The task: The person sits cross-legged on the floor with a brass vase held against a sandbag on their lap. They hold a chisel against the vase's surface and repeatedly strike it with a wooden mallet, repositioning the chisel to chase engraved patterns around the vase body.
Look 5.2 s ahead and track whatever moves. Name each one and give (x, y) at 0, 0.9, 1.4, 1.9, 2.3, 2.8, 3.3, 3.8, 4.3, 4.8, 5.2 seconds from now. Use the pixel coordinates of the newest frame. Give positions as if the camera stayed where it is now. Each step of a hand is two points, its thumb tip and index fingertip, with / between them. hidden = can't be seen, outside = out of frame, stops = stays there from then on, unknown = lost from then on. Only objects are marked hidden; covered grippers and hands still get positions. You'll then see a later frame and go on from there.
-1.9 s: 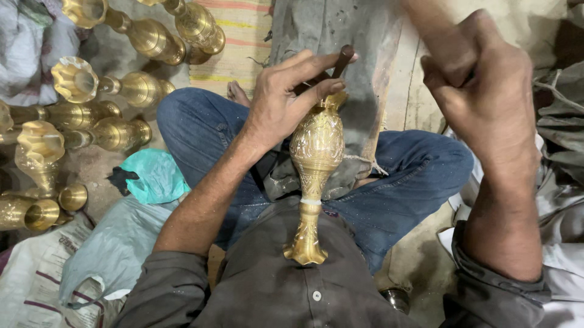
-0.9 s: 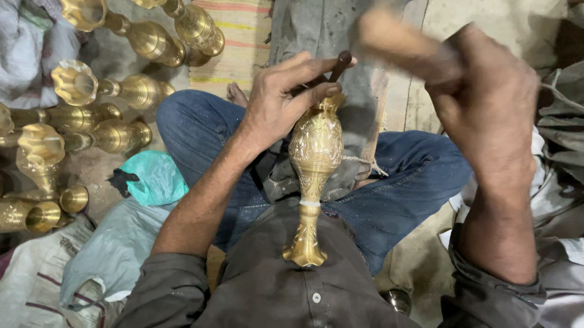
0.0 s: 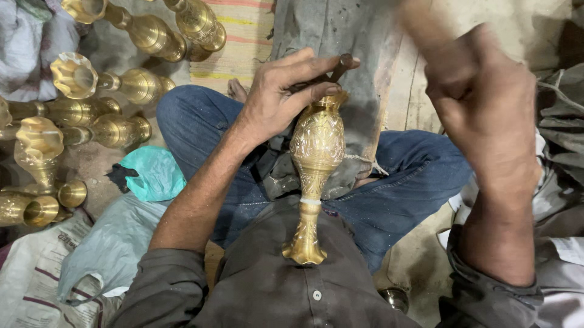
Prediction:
dark metal chisel: (338, 72) (330, 76) (325, 78) (271, 94) (286, 83) (310, 72) (332, 74) (337, 81) (336, 78) (335, 80) (338, 76)
wooden mallet stick: (440, 47) (431, 72) (436, 59) (359, 138) (354, 174) (332, 197) (420, 72) (444, 57) (446, 63) (456, 75) (453, 70)
left hand: (330, 93)/(339, 61) (326, 94)/(336, 65) (321, 96)/(334, 67) (284, 91)/(274, 69) (299, 90)/(285, 63) (318, 86)/(312, 54) (338, 92)/(338, 63) (338, 97)/(336, 69) (336, 96)/(336, 69) (336, 93)/(336, 63) (338, 92)/(338, 61)
right hand: (441, 77)/(456, 63) (439, 73)/(455, 65) (433, 79)/(454, 67) (331, 161)/(356, 136) (321, 190)/(329, 177) (325, 228)/(333, 203) (413, 91)/(433, 63) (455, 70)/(464, 52) (460, 84)/(474, 73) (474, 84)/(478, 73) (461, 91)/(474, 77)

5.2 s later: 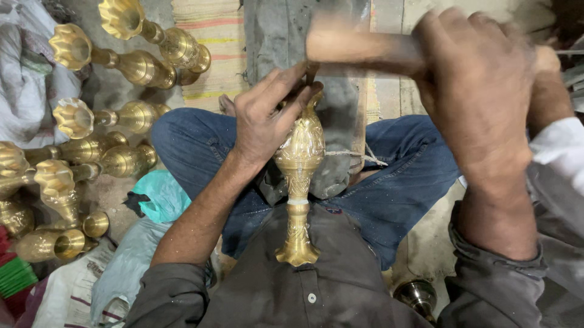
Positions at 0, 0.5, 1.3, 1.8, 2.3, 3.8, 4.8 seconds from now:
dark metal chisel: (310, 77) (309, 77) (311, 73) (311, 74) (313, 71) (315, 71) (320, 67)
wooden mallet stick: (420, 53) (425, 56) (407, 50) (423, 55) (425, 48) (425, 55) (414, 57)
right hand: (433, 72)/(441, 56) (425, 64)/(435, 44) (431, 69)/(438, 50) (429, 63)/(442, 48) (432, 67)/(442, 48) (432, 64)/(442, 51) (414, 68)/(427, 54)

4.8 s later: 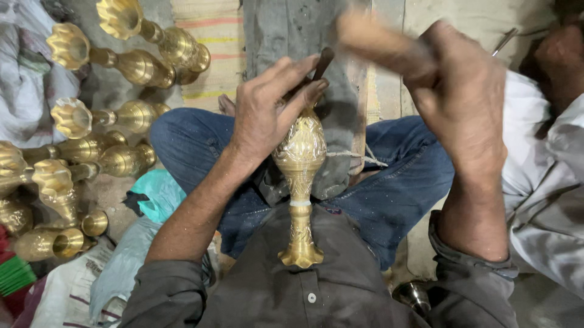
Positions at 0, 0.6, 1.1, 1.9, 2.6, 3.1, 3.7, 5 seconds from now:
wooden mallet stick: (415, 59) (414, 58) (409, 70) (408, 58) (408, 45) (424, 33) (405, 46) (420, 40)
right hand: (415, 70)/(429, 57) (413, 68)/(433, 58) (411, 91)/(427, 69) (405, 66)/(420, 45) (416, 67)/(425, 47) (396, 55)/(421, 27) (404, 71)/(415, 58) (391, 69)/(421, 58)

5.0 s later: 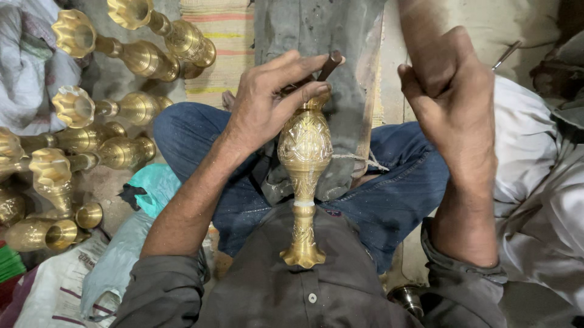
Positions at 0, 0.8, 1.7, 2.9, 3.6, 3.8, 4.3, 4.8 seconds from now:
dark metal chisel: (327, 70) (324, 73) (296, 63) (318, 78) (319, 76) (320, 77) (321, 72) (321, 70)
wooden mallet stick: (431, 46) (416, 62) (317, 233) (424, 56) (433, 64) (433, 63) (429, 46) (421, 59)
left hand: (319, 90)/(324, 59) (315, 93)/(321, 60) (305, 84)/(299, 52) (320, 95)/(315, 66) (321, 93)/(318, 60) stops
right hand: (400, 72)/(431, 63) (413, 79)/(428, 62) (326, 218)/(295, 212) (442, 68)/(450, 58) (436, 72)/(452, 59) (431, 69)/(449, 53) (430, 72)/(445, 48) (428, 71)/(443, 52)

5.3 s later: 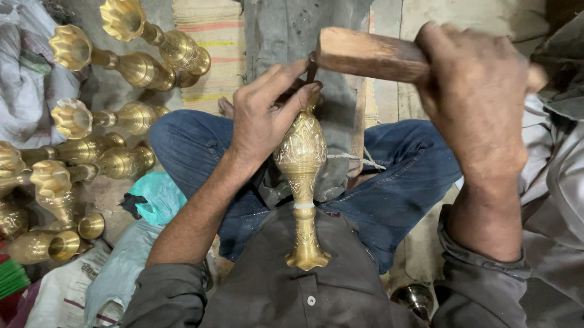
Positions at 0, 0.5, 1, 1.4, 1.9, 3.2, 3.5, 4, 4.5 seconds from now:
wooden mallet stick: (420, 63) (419, 57) (408, 54) (408, 61) (415, 40) (405, 67) (396, 58) (415, 41) (405, 25)
right hand: (425, 67)/(436, 57) (421, 67)/(434, 43) (413, 62)/(421, 44) (407, 68)/(422, 51) (405, 74)/(421, 57) (413, 76)/(428, 61) (397, 65)/(407, 49) (407, 49)/(426, 36) (397, 44)/(415, 22)

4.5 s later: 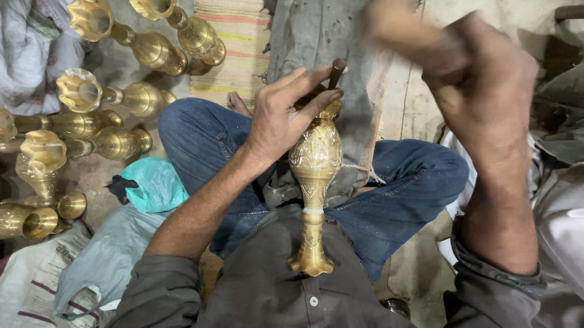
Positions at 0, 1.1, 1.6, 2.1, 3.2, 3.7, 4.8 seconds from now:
dark metal chisel: (334, 77) (335, 83) (338, 78) (339, 80) (328, 89) (254, 57) (333, 93)
wooden mallet stick: (438, 50) (421, 76) (427, 71) (431, 58) (420, 86) (321, 244) (432, 73)
left hand: (332, 99)/(332, 66) (334, 100)/(336, 67) (333, 100)/(336, 68) (334, 102)/(336, 72) (330, 105)/(340, 79) (266, 70)/(261, 46) (331, 109)/(331, 82)
right hand: (427, 66)/(449, 49) (417, 79)/(442, 65) (426, 80)/(440, 72) (428, 89)/(444, 75) (426, 94)/(440, 82) (330, 243)/(300, 228) (433, 80)/(445, 58)

